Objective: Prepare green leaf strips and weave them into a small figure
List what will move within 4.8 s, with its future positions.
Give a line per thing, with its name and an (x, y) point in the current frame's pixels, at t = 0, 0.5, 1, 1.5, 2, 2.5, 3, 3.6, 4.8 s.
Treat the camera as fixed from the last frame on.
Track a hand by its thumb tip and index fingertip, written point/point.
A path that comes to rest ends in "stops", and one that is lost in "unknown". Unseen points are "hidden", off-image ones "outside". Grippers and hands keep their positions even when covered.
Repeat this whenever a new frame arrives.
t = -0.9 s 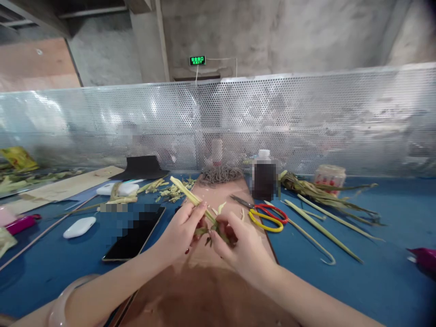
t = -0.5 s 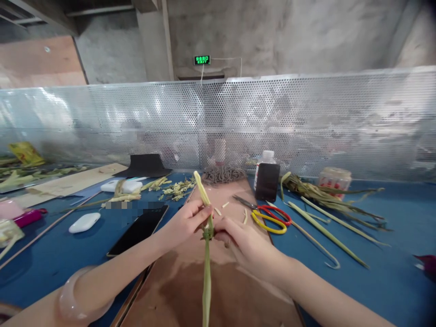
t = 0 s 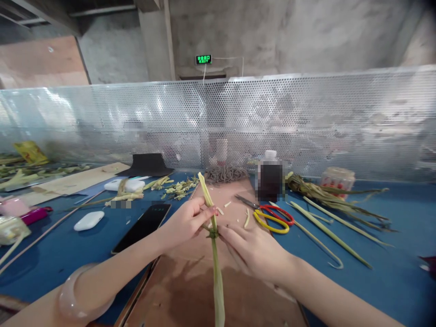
woven green leaf figure with long strips: (213, 232) (219, 226) (221, 216) (223, 223) (221, 231) (216, 224) (217, 236) (222, 221) (230, 220)
left hand: (218, 208)/(215, 216) (221, 213)/(217, 199) (224, 220)/(223, 214) (221, 226)/(228, 220) (216, 236)/(224, 216) (226, 234)/(220, 227) (225, 249)/(220, 241) (220, 213)/(219, 220) unknown
right hand: (229, 242)/(216, 233) (232, 232)/(224, 221) (232, 220)/(228, 219) (240, 221)/(229, 222) (239, 233)/(223, 224) (232, 233)/(234, 236) (238, 234)/(235, 237) (230, 220)/(226, 212) (227, 225)/(222, 216)

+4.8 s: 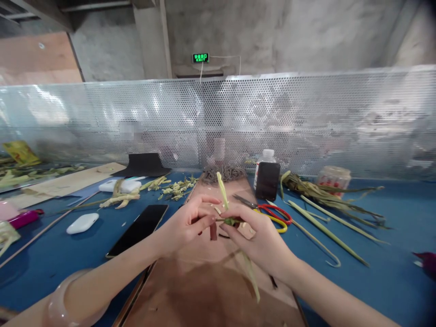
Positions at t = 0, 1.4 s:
woven green leaf figure with long strips: (229, 221) (215, 220)
right hand: (227, 226)/(220, 217) (224, 231)/(218, 232)

